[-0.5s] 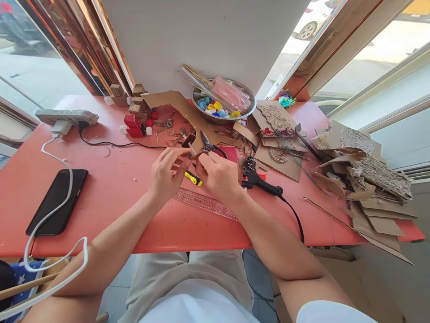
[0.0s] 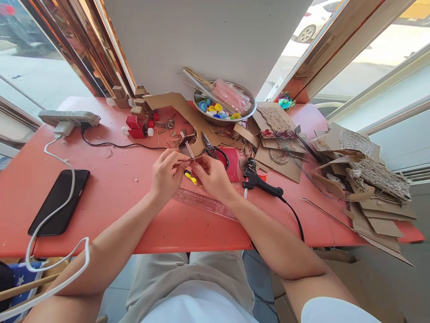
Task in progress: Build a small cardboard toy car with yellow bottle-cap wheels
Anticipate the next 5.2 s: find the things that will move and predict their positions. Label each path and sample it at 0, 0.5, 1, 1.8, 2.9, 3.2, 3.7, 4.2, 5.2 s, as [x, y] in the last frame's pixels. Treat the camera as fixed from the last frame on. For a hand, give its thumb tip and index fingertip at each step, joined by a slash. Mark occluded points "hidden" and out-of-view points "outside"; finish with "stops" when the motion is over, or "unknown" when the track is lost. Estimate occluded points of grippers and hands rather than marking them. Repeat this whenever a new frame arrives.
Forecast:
small folded cardboard chassis with straw axle: [189, 148] [190, 148] [189, 149] [187, 151] [182, 162] [178, 166] [155, 190] [162, 193] [161, 194]
left hand: [186, 158]/[189, 162] [185, 160]/[191, 160] [188, 158]/[197, 156] [186, 157]/[195, 159] [182, 154]/[179, 145] [183, 171]/[183, 161] [149, 195]/[152, 185] [155, 198]/[158, 188] [154, 199]/[157, 188]
right hand: [188, 161]/[189, 168] [195, 162]/[195, 167] [193, 160]/[194, 165] [191, 161]/[191, 169] [197, 167]/[199, 174] [192, 170]/[194, 176] [179, 179]/[176, 178] [168, 195]/[155, 188] [168, 197]/[157, 188]

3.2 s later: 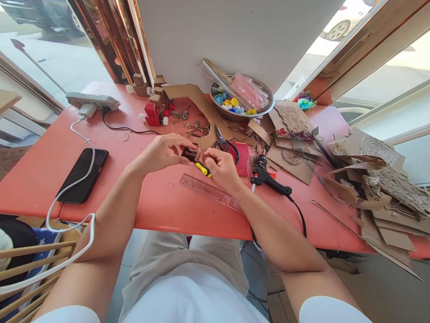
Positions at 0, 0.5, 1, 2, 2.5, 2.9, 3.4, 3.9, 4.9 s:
small folded cardboard chassis with straw axle: [191, 154] [165, 176] [172, 180] [171, 180] [171, 180] [170, 180] [171, 180] [168, 182] [162, 180]
left hand: [194, 160]/[195, 150] [160, 180]/[163, 171] [165, 183]/[169, 175] [164, 184]/[167, 174] [164, 183]/[168, 171] [164, 183]/[168, 170] [164, 185]/[165, 174] [159, 184]/[161, 172] [164, 188]/[159, 182]
right hand: [203, 160]/[204, 166] [189, 168]/[186, 167] [177, 182]/[166, 174] [177, 183]/[168, 175] [177, 182]/[167, 172] [176, 182]/[165, 172] [174, 183]/[166, 170] [169, 183]/[168, 172] [209, 159]/[211, 155]

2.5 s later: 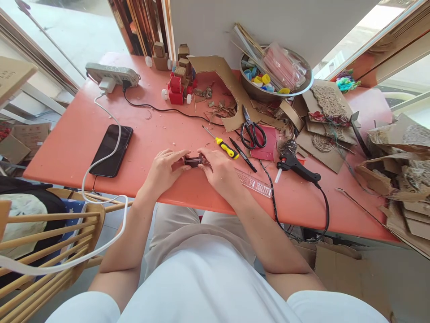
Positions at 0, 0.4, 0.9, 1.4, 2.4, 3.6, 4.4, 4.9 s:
black-handled scissors: [251, 130] [251, 130] [251, 130] [251, 130] [251, 130] [219, 180] stops
left hand: [186, 164]/[190, 152] [186, 164]/[191, 151] [186, 166]/[187, 155] [188, 162]/[186, 152] [197, 166]/[186, 161] [200, 170]/[189, 159] stops
right hand: [200, 164]/[190, 153] [198, 163]/[188, 153] [197, 164]/[189, 151] [195, 163]/[192, 153] [234, 141]/[236, 137] [205, 201]/[213, 186] [206, 194]/[216, 190] [206, 187]/[220, 194]

